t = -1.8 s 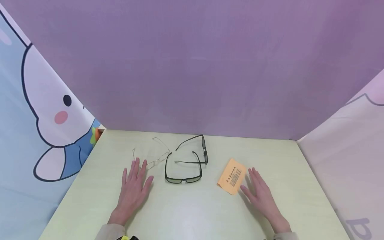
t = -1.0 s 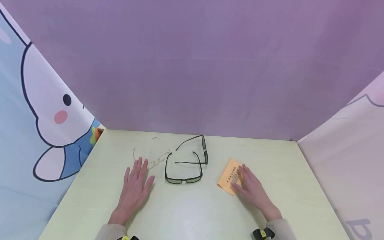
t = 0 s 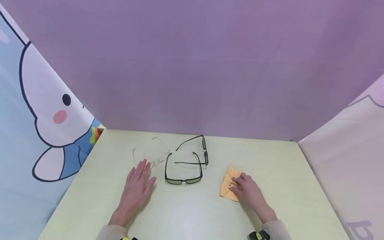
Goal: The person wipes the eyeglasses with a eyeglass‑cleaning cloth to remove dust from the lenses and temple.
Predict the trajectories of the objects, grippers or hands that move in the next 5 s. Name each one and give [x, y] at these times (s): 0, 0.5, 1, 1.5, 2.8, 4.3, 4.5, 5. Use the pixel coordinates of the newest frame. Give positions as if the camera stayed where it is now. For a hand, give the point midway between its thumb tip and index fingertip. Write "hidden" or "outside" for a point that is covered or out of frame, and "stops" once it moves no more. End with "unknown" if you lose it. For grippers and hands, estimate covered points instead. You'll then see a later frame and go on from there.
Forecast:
orange cleaning cloth: [230, 183] [229, 188] [232, 186] [234, 185] [235, 186] [230, 176] [228, 175] [218, 172]
thin gold wire-frame eyeglasses: [155, 158] [155, 158] [155, 158] [155, 158] [154, 158] [173, 146] [175, 146] [191, 150]
left hand: [150, 171] [148, 169] [145, 169] [141, 168] [144, 170] [163, 166] [166, 166] [182, 170]
right hand: [230, 186] [230, 189] [235, 183] [237, 181] [237, 184] [233, 173] [231, 172] [221, 168]

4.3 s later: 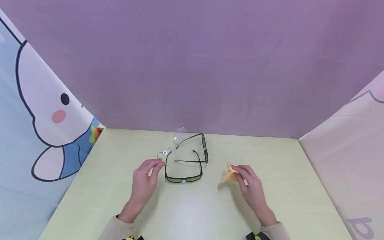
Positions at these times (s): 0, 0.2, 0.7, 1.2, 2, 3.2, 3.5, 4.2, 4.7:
orange cleaning cloth: [230, 174] [228, 173] [218, 170] [205, 165] [208, 162] [211, 161] [202, 170] stops
thin gold wire-frame eyeglasses: [172, 145] [175, 144] [191, 148] [200, 153] [204, 154] [203, 155] [203, 157] stops
left hand: [162, 164] [165, 164] [181, 168] [191, 174] [196, 175] [196, 173] [195, 173] [196, 176] [193, 175]
right hand: [233, 171] [231, 170] [221, 166] [205, 164] [203, 165] [207, 165] [200, 172] stops

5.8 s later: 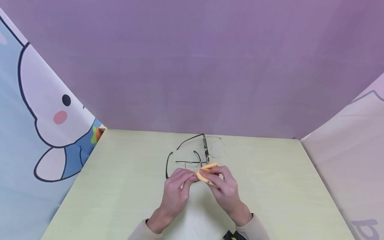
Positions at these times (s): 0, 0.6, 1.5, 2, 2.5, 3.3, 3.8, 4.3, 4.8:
orange cleaning cloth: [205, 171] [201, 171] [208, 169] [204, 169] [214, 164] [221, 158] [226, 153] [227, 152] [224, 153]
right hand: [202, 175] [198, 174] [204, 172] [200, 171] [211, 166] [217, 158] [220, 152] [222, 153] [219, 154]

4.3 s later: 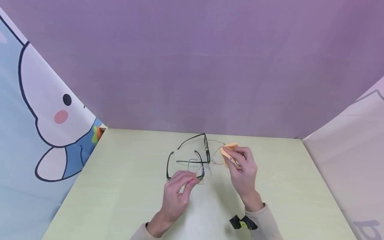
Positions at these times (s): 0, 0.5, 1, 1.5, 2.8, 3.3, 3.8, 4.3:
orange cleaning cloth: [229, 153] [225, 154] [218, 161] [228, 157] [222, 154] [217, 160] [226, 157] [225, 154]
right hand: [223, 153] [220, 154] [215, 162] [223, 157] [217, 155] [213, 161] [221, 157] [220, 155]

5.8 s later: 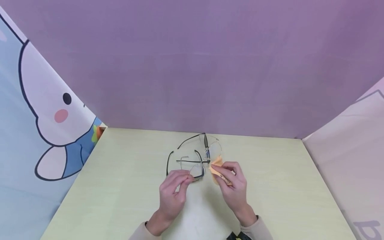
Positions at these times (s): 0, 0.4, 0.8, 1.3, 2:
orange cleaning cloth: [217, 168] [221, 168] [224, 167] [224, 169] [205, 179]
thin gold wire-frame eyeglasses: [203, 159] [203, 158] [204, 157] [206, 155] [212, 155]
right hand: [213, 171] [217, 170] [220, 168] [218, 167] [198, 174]

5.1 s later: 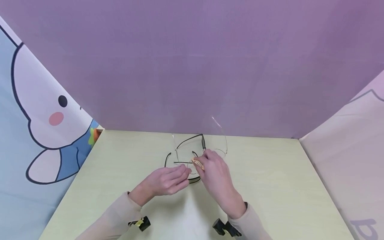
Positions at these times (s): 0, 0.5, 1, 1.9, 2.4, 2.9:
orange cleaning cloth: [199, 164] [195, 170] [197, 174] [195, 175] [198, 173] [200, 169]
right hand: [193, 163] [192, 170] [193, 173] [190, 175] [193, 172] [196, 169]

